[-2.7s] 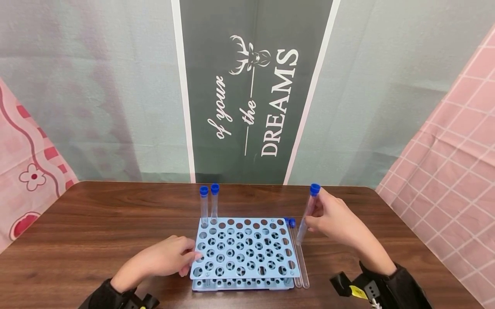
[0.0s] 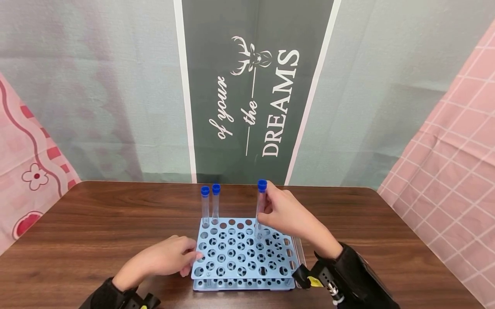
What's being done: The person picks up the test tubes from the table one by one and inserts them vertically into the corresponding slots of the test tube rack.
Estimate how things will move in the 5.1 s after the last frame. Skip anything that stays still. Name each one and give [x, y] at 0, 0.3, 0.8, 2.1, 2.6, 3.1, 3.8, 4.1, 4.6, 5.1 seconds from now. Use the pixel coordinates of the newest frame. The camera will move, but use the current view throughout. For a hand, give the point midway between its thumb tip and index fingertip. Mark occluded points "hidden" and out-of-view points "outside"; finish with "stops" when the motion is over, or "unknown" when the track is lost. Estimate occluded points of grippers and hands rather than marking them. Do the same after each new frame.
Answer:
clear test tube with blue cap: [260, 213] [252, 211] [247, 209] [230, 203] [228, 202] [227, 203] [224, 205] [224, 208] [223, 213] [223, 215]
right hand: [266, 210] [259, 209] [253, 208] [235, 199] [233, 199] [232, 200] [229, 202] [228, 206] [226, 206] [227, 211]

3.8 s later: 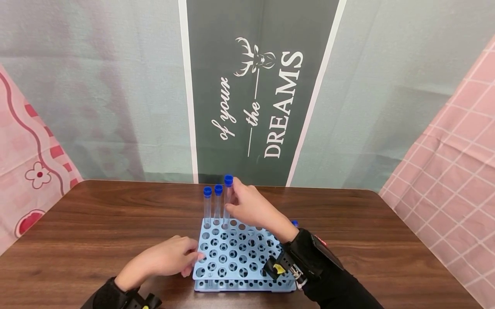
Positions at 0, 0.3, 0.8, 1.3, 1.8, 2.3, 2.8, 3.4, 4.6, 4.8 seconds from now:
clear test tube with blue cap: [227, 206] [226, 209] [225, 214] stops
right hand: [231, 203] [230, 207] [228, 207] [229, 212] [229, 213] [229, 214] [230, 215] [237, 217] [252, 222] [254, 223]

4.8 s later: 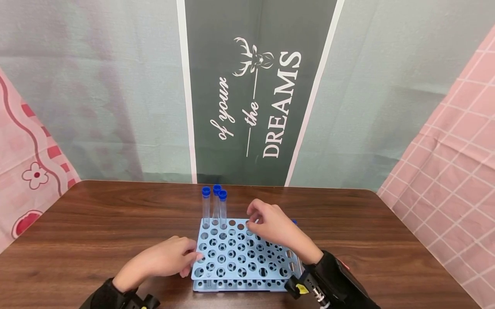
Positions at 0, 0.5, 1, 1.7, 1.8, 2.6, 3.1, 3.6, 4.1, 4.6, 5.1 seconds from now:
right hand: [253, 223] [259, 224] [267, 225] [275, 226] [276, 225] [285, 226] [293, 225] [298, 231] [301, 238] [302, 241] [303, 246]

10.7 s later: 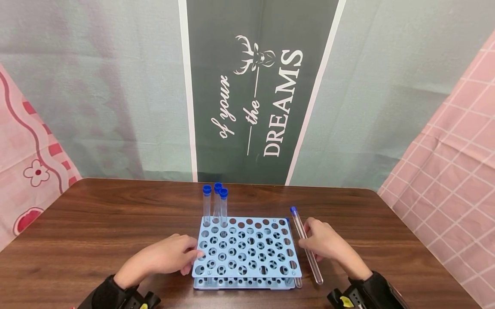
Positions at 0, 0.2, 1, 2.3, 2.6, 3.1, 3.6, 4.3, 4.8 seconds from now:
clear test tube with blue cap: [307, 246] [306, 245] [305, 236] [308, 223] [307, 220] [305, 217] [301, 215] [295, 211] [289, 209]
right hand: [310, 242] [309, 241] [309, 233] [314, 223] [313, 221] [311, 219] [307, 217] [301, 214] [295, 212]

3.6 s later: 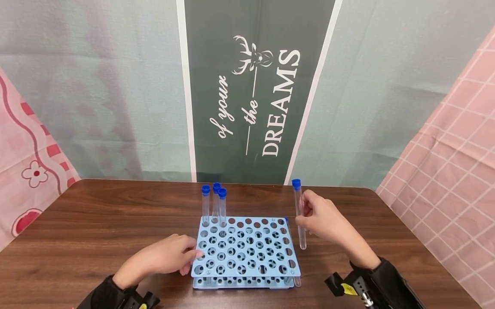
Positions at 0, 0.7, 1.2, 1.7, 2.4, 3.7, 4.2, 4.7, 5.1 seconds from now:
clear test tube with blue cap: [299, 215] [293, 211] [287, 208] [282, 208] [274, 207] [263, 206] [257, 206] [252, 207] [249, 207]
right hand: [306, 216] [299, 213] [294, 211] [288, 211] [280, 210] [269, 207] [263, 207] [259, 208] [256, 208]

